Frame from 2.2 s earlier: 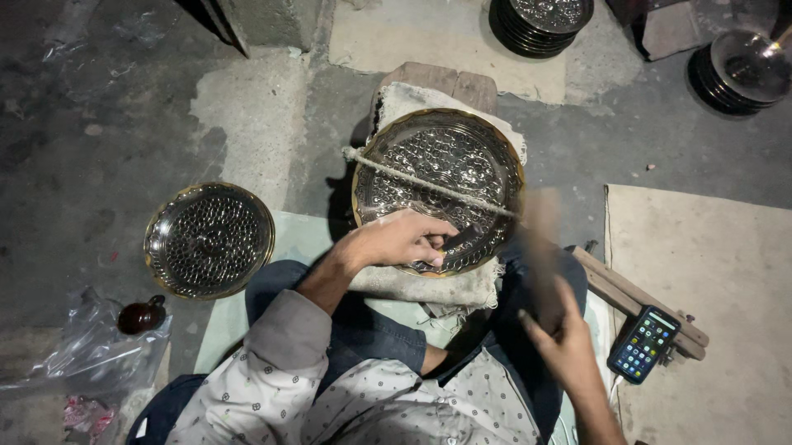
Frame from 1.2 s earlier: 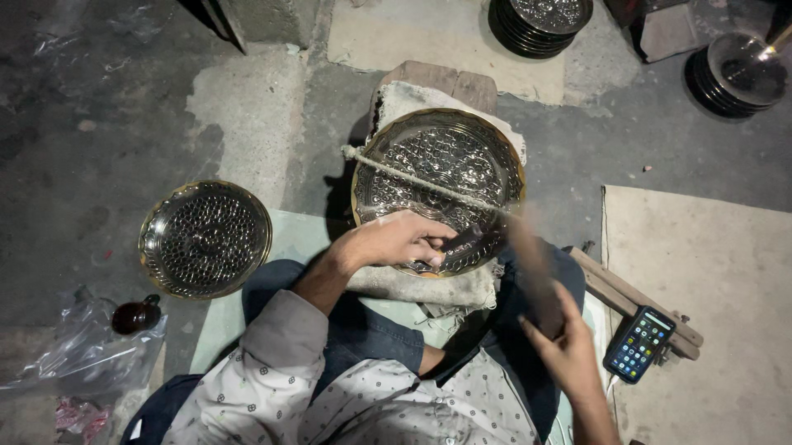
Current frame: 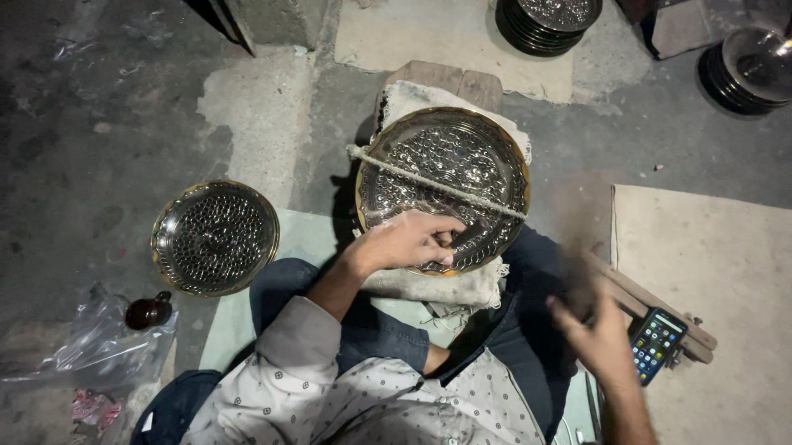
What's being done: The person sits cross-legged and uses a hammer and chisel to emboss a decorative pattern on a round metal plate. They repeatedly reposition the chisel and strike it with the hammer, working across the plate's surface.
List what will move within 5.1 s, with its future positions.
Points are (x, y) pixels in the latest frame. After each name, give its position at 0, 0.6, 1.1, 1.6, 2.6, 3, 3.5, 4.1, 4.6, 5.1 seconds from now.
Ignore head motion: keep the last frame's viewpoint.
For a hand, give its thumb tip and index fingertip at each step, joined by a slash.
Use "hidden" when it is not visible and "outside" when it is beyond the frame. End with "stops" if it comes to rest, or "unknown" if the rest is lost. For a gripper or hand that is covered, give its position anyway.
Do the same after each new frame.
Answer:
wooden mallet stick: (582, 253) (532, 267) (554, 261) (572, 258) (577, 240) (546, 252) (572, 259) (539, 268) (539, 265) hidden
small metal chisel: (460, 236) (461, 238) (463, 238) (463, 239) (466, 238) (467, 239) (469, 241) (471, 240) (473, 241) (333, 195)
left hand: (448, 261)/(463, 230) (446, 263)/(465, 232) (447, 261)/(464, 232) (450, 261)/(464, 232) (454, 261)/(467, 231) (455, 262)/(467, 233) (454, 263)/(469, 235) (452, 262)/(470, 236) (457, 258)/(472, 234) (350, 202)/(347, 183)
right hand: (552, 310)/(577, 283) (545, 324)/(563, 278) (542, 319)/(568, 277) (547, 311)/(576, 269) (546, 293)/(569, 258) (542, 306)/(561, 268) (543, 307)/(566, 271) (556, 320)/(569, 279) (565, 326)/(579, 283) (559, 366)/(577, 365)

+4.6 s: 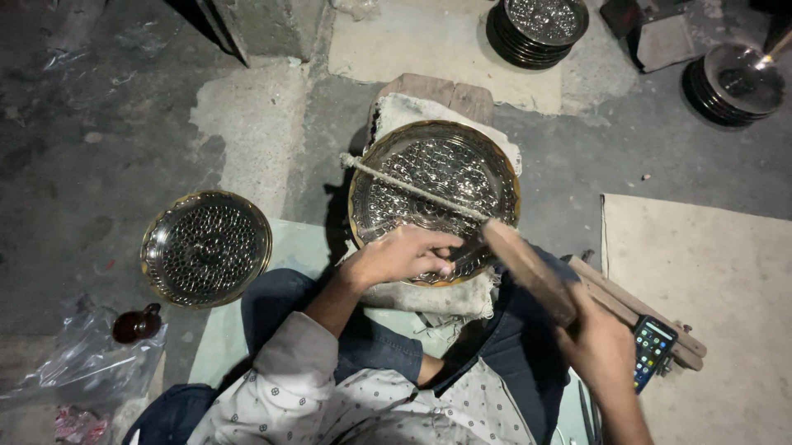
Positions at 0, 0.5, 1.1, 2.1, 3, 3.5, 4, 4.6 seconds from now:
wooden mallet stick: (531, 273) hidden hidden hidden (569, 323) (555, 285) (540, 288) (544, 292)
small metal chisel: (465, 250) (326, 205) (364, 175) (341, 187) (435, 235) (448, 252) stops
left hand: (450, 267)/(465, 243) (344, 212)/(340, 192) (372, 172)/(365, 158) (355, 163)/(355, 172) (426, 267)/(436, 240) (427, 274)/(446, 248) stops
right hand: (557, 334)/(571, 291) (552, 374)/(569, 372) (497, 243)/(522, 208) (544, 374)/(551, 372) (525, 369)/(548, 347) (515, 336)/(548, 303) (515, 345)/(540, 303) (513, 343)/(543, 302)

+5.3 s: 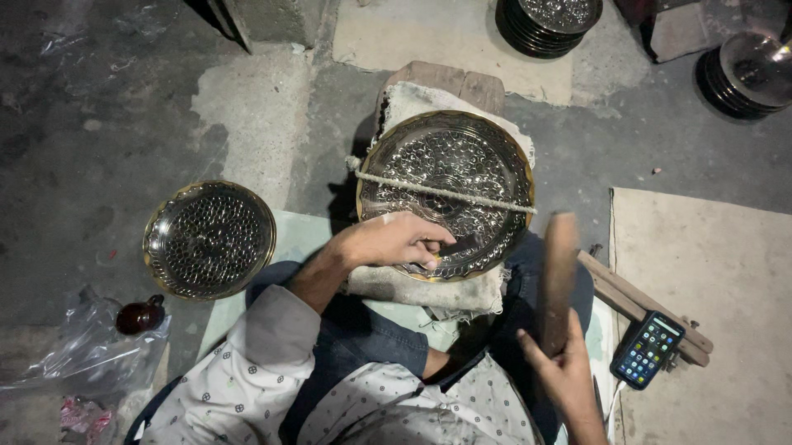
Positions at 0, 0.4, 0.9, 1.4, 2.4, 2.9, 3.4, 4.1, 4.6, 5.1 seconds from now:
wooden mallet stick: (557, 286) (579, 282) (555, 277) (556, 269) (534, 283) (530, 283) (524, 273) (534, 279) (565, 276) (543, 279)
right hand: (522, 345)/(550, 300) (534, 332)/(571, 298) (535, 324)/(571, 292) (517, 322)/(550, 281) (528, 334)/(555, 290) (548, 346)/(565, 293) (528, 319)/(557, 282) (531, 327)/(562, 287) (531, 330)/(559, 287) (538, 334)/(562, 287)

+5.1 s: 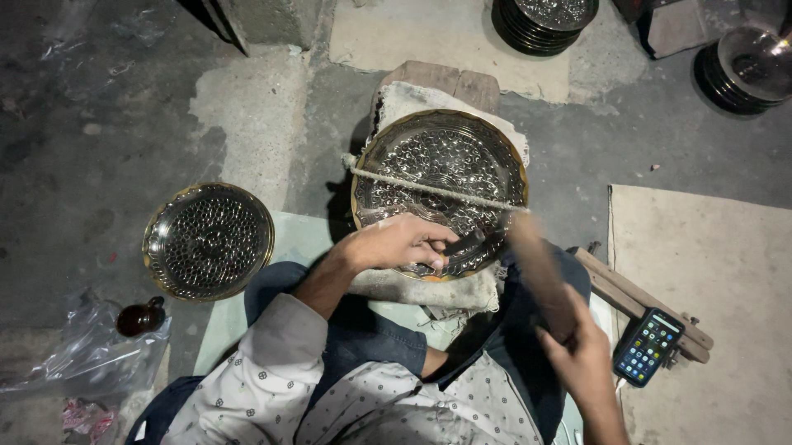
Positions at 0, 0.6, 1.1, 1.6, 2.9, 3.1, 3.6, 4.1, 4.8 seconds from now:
wooden mallet stick: (542, 277) (543, 273) (564, 254) (555, 270) (535, 267) (543, 264) (566, 252) (566, 263) (574, 261)
right hand: (537, 332)/(561, 285) (543, 328)/(575, 289) (538, 309)/(569, 264) (542, 330)/(564, 280) (559, 329)/(573, 275) (561, 315)/(585, 267) (550, 311)/(571, 260) (548, 319)/(569, 271) (552, 316)/(579, 268)

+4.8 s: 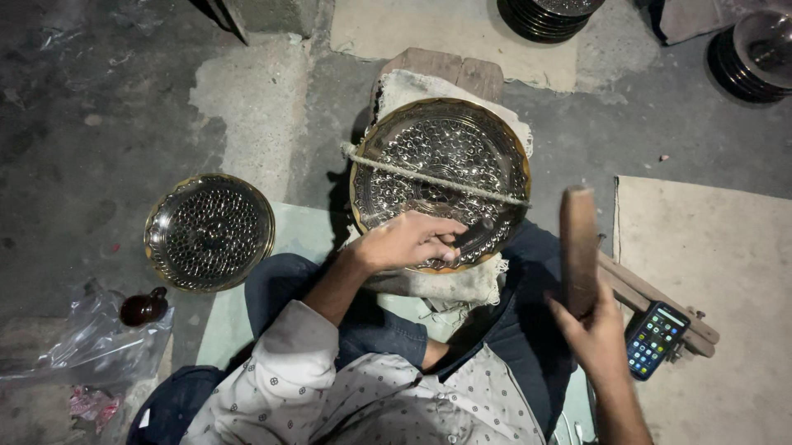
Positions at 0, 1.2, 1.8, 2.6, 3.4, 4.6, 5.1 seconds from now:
wooden mallet stick: (578, 253) (580, 229) (577, 250) (561, 266) (565, 261) (558, 257) (555, 262)
small metal chisel: (467, 235) (470, 235) (475, 240) (479, 244) stops
left hand: (450, 254)/(466, 231) (456, 255)/(469, 232) (457, 261)/(468, 234) (459, 264)/(469, 238) (469, 265)/(474, 241) stops
right hand: (554, 309)/(583, 261) (565, 291)/(589, 246) (563, 307)/(583, 253) (568, 315)/(594, 270) (585, 309)/(606, 261) (583, 311)/(592, 252) (591, 313)/(600, 256)

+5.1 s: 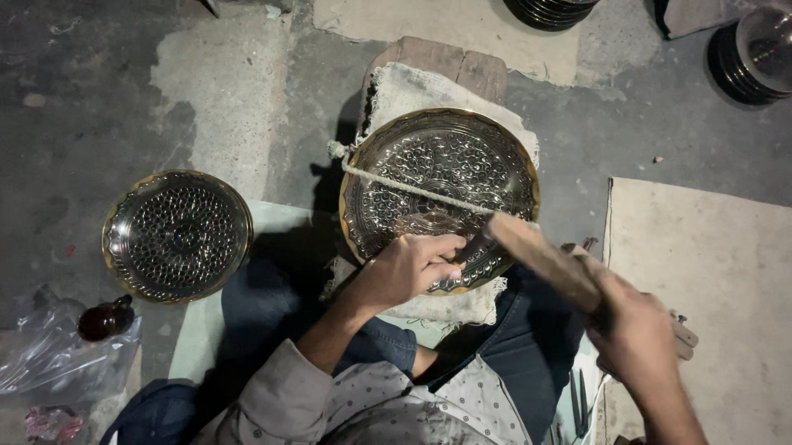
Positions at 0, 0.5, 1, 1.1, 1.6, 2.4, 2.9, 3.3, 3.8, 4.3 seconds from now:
wooden mallet stick: (546, 263) (568, 251) (561, 247) (564, 250) (593, 261) (556, 270) (574, 251) (611, 218) (564, 245) (604, 232)
left hand: (460, 269)/(467, 250) (463, 271)/(469, 247) (465, 269)/(472, 241) (464, 270)/(472, 240) (463, 272)/(473, 245) (464, 274)/(472, 246) (471, 268)/(475, 237) stops
right hand: (579, 317)/(592, 259) (587, 310)/(605, 259) (570, 302)/(592, 252) (570, 300)/(591, 249) (583, 321)/(599, 263) (579, 318)/(604, 265) (602, 302)/(619, 249) (591, 286)/(605, 233) (602, 293)/(608, 238) (589, 297)/(606, 243)

